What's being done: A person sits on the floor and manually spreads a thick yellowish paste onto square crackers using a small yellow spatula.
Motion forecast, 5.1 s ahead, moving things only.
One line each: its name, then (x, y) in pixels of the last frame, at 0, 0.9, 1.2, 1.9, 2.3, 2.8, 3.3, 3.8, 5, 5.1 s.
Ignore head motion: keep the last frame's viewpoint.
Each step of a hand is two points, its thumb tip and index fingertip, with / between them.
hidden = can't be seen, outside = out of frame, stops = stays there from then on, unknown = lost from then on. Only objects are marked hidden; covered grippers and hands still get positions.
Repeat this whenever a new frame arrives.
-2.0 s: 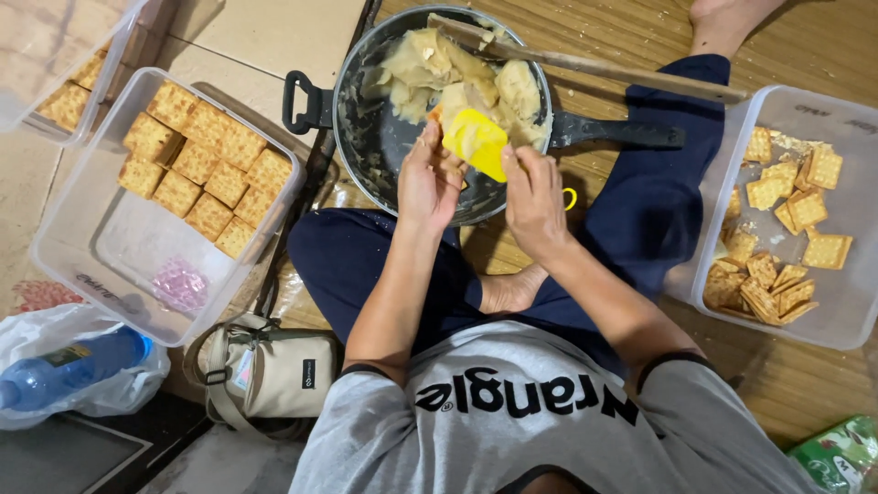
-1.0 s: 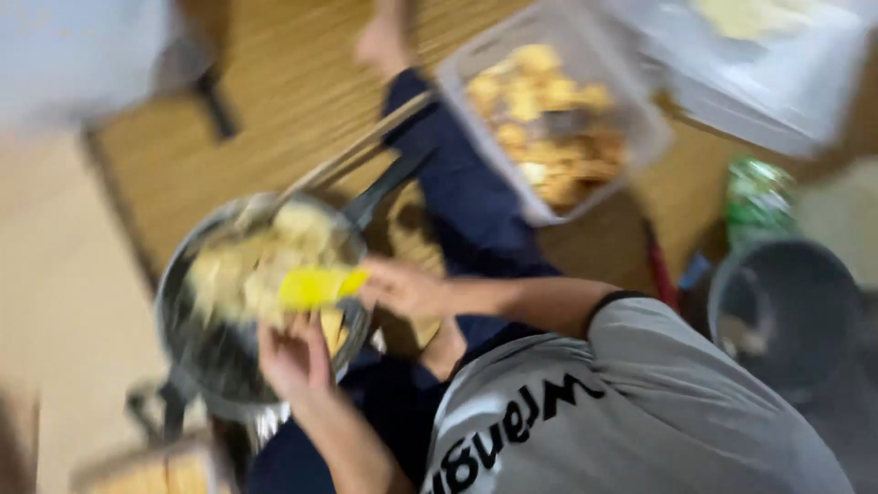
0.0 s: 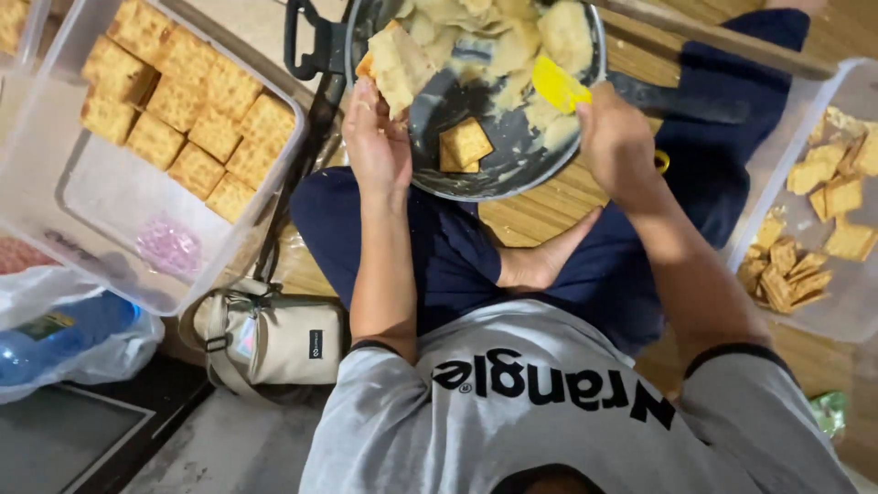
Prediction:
small yellow spatula: (564, 88) (501, 107) (475, 120) (561, 219) (569, 166) (508, 165) stops
square cracker with paste: (392, 69) (396, 127) (402, 124) (469, 159) (415, 146) (382, 153) (434, 163) (469, 181) (489, 201) (488, 202)
square cracker: (466, 140) (466, 140) (466, 140) (466, 140) (466, 140) (466, 140) (519, 146) (521, 164) (504, 184) (501, 188)
left hand: (366, 89)/(379, 67) (367, 156)/(379, 128) (372, 148)/(383, 122) (436, 160)/(462, 143) (378, 165)/(396, 131) (346, 176)/(359, 145) (368, 178)/(413, 151) (426, 202)/(445, 165) (541, 240)/(497, 181) (534, 234)/(494, 183)
right hand: (582, 110)/(589, 104) (513, 104)/(534, 97) (493, 116)/(496, 134) (556, 177)/(553, 165) (588, 149)/(586, 131) (476, 175)/(447, 164) (546, 163)/(548, 146) (552, 181)/(555, 167) (529, 213)/(541, 175) (525, 217)/(544, 169)

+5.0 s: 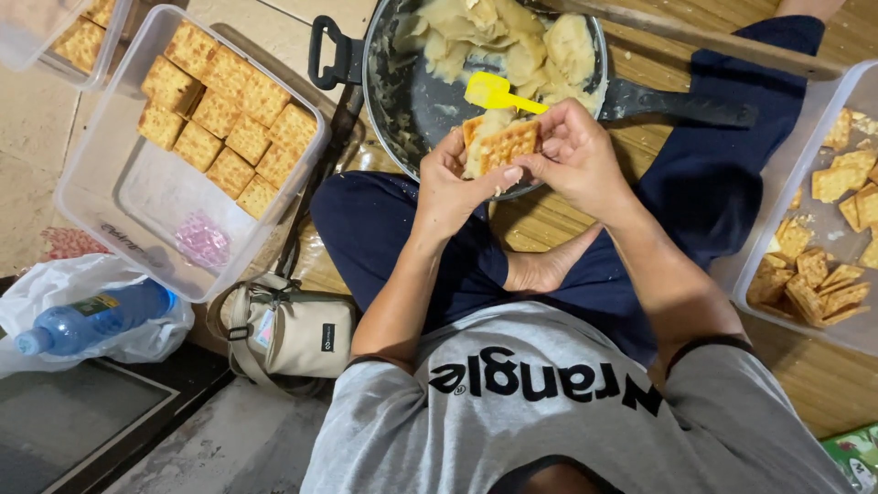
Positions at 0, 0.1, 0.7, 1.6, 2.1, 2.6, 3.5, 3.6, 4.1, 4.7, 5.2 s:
small yellow spatula: (499, 95) (499, 95) (499, 95) (499, 95) (499, 95) (492, 99) (523, 122) (521, 126) (538, 121) (562, 109) (545, 118)
square cracker with paste: (481, 136) (480, 135) (488, 135) (493, 131) (490, 111) (435, 99) (476, 131) (477, 133) (488, 132) (497, 123) (489, 125)
square cracker: (508, 144) (505, 146) (499, 157) (502, 148) (494, 131) (439, 109) (480, 140) (482, 141) (495, 143) (505, 135) (495, 134)
left hand: (523, 173)/(493, 123) (517, 166)/(489, 122) (513, 174)/(486, 131) (511, 164)/(490, 128) (501, 147)/(493, 111) (452, 121)/(438, 104) (497, 137)/(478, 106) (496, 140)/(481, 109) (506, 145)/(489, 117) (503, 149)/(495, 113) (509, 138)/(494, 113)
right hand: (520, 159)/(535, 126) (514, 158)/(538, 118) (510, 183)/(515, 129) (510, 173)/(526, 141) (515, 163)/(514, 119) (527, 116)/(522, 105) (535, 142)/(549, 137) (536, 146)/(549, 140) (554, 140)/(569, 139) (573, 134)/(584, 119) (557, 136)/(569, 138)

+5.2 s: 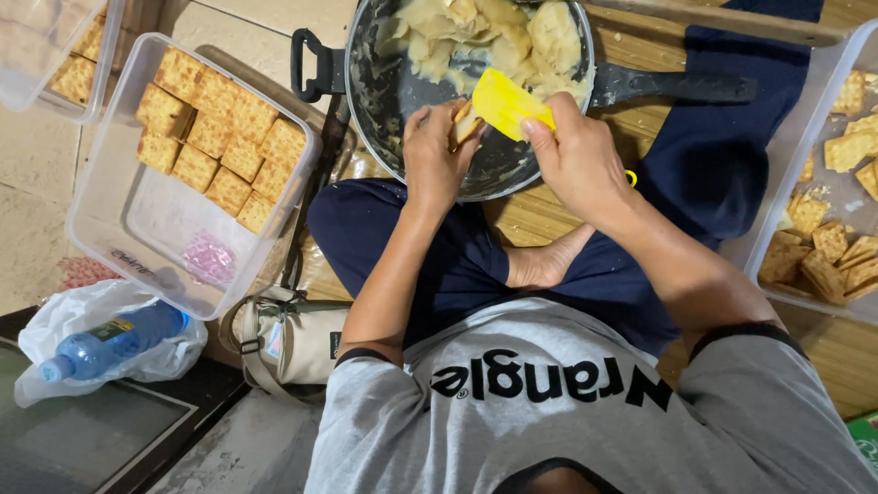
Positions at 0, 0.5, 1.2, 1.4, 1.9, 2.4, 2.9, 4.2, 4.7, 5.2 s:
small yellow spatula: (512, 107) (522, 108) (594, 127) (621, 133) (521, 137) (579, 100) (624, 128) (592, 109) (545, 128) (582, 107)
square cracker with paste: (464, 118) (472, 124) (479, 125) (484, 130) (477, 147) (496, 128) (484, 125) (496, 130) (494, 141) (501, 131)
square cracker: (469, 128) (477, 135) (483, 134) (489, 140) (482, 154) (501, 138) (476, 132) (498, 139) (499, 149) (505, 141)
left hand: (487, 130)/(467, 105) (491, 137)/(473, 110) (501, 142)/(486, 119) (499, 151)/(486, 117) (502, 145)/(488, 121) (516, 145)/(500, 117) (498, 148)/(463, 99) (509, 147)/(490, 117) (520, 147)/(498, 129) (519, 141)/(497, 117)
right hand: (528, 125)/(543, 124) (536, 123)/(553, 123) (609, 139)/(618, 141) (641, 142)/(656, 145) (540, 154)/(557, 147) (593, 117)/(609, 122) (636, 141)/(649, 140) (604, 126)/(615, 131) (556, 142)/(571, 141) (593, 124)/(609, 130)

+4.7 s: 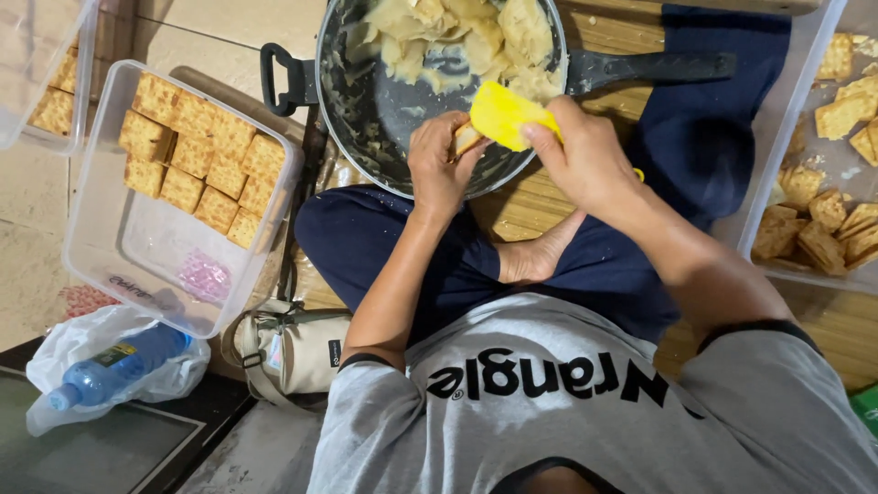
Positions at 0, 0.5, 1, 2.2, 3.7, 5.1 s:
small yellow spatula: (513, 118) (555, 90) (571, 100) (566, 93) (568, 104) (563, 88)
square cracker with paste: (466, 134) (470, 124) (467, 130) (467, 123) (442, 117) (473, 125)
square cracker: (472, 143) (476, 134) (470, 140) (467, 132) (443, 122) (477, 135)
left hand: (494, 138)/(468, 122) (490, 132)/(464, 110) (486, 153)/(465, 121) (488, 140)/(453, 98) (461, 126)/(438, 107) (492, 136)/(462, 110)
right hand: (528, 130)/(545, 127) (571, 105)/(588, 109) (589, 117)/(606, 118) (580, 109)/(593, 115) (582, 118)/(597, 125) (579, 103)/(593, 109)

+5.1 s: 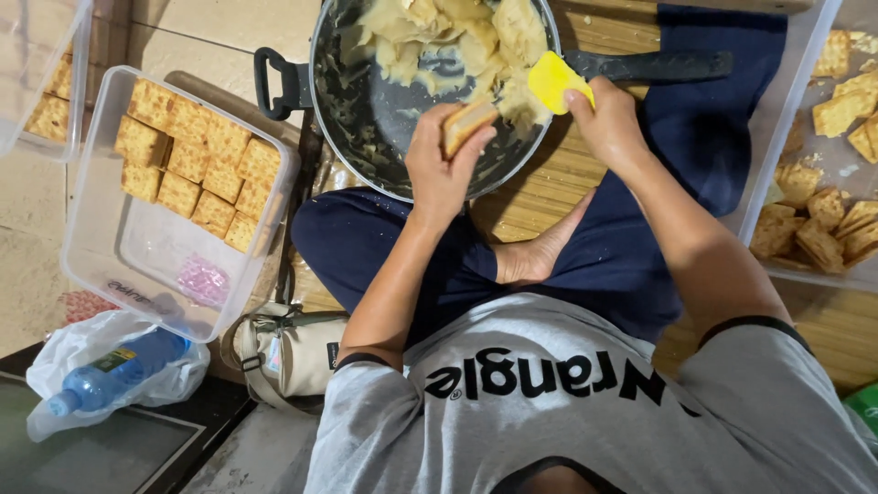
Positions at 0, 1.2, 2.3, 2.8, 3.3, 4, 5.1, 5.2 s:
small yellow spatula: (558, 84) (539, 116) (525, 93) (582, 102) (513, 110) (532, 89) (495, 117) (493, 123)
square cracker with paste: (468, 122) (436, 134) (459, 139) (446, 135) (456, 133) (453, 133) (124, 175) (129, 176)
square cracker: (472, 132) (440, 144) (466, 149) (451, 145) (462, 140) (460, 142) (120, 174) (125, 175)
left hand: (488, 132)/(456, 107) (463, 156)/(435, 124) (476, 158)/(454, 134) (466, 153)/(438, 113) (471, 142)/(457, 121) (465, 153)/(443, 129) (154, 161)/(166, 166) (161, 162)/(172, 169)
right hand: (574, 98)/(589, 104) (551, 129)/(566, 136) (543, 108)/(564, 108) (597, 114)/(614, 110) (531, 122)/(562, 125) (551, 104)/(573, 102) (510, 132)/(522, 133) (509, 135)/(521, 142)

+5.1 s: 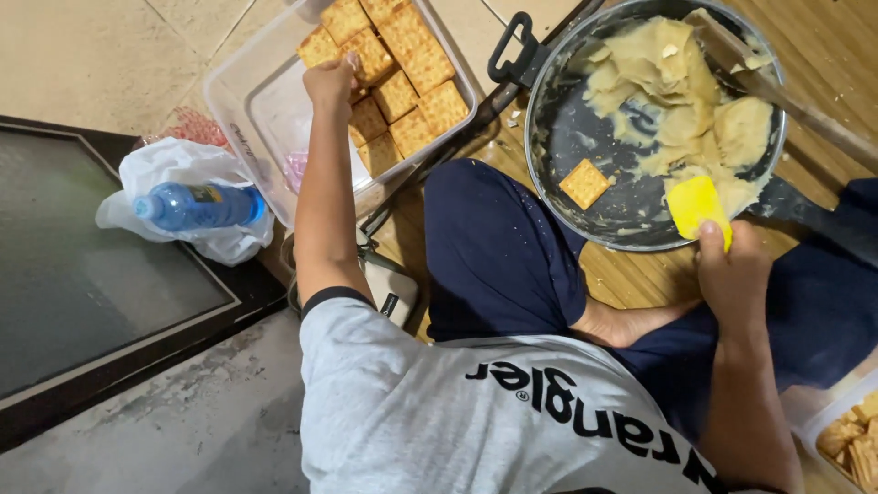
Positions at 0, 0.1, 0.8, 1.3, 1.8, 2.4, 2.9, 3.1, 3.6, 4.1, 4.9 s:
small yellow spatula: (700, 211) (695, 215) (695, 211) (683, 72) (648, 61) (619, 67) (662, 85) (719, 105) (708, 136) (752, 181) (709, 149)
square cracker: (584, 182) (584, 182) (591, 135) (600, 80) (489, 13) (495, 26) (523, 29) (614, 91) (658, 150) (670, 169) (654, 113)
left hand: (352, 56)/(356, 66) (353, 59)/(357, 71) (584, 186)/(575, 172) (599, 90)/(592, 85) (473, 19)/(477, 3) (480, 32)/(484, 38) (519, 41)/(511, 22) (587, 91)/(595, 86) (632, 127)/(647, 128) (641, 141)/(656, 145) (631, 105)/(644, 105)
right hand: (710, 231)/(713, 238) (707, 233)/(707, 244) (702, 246)/(696, 241) (699, 107)/(710, 103) (651, 82)/(660, 88) (620, 70)/(618, 84) (663, 90)/(667, 102) (715, 121)/(711, 102) (724, 176)/(729, 145) (786, 215)/(780, 195) (718, 186)/(724, 157)

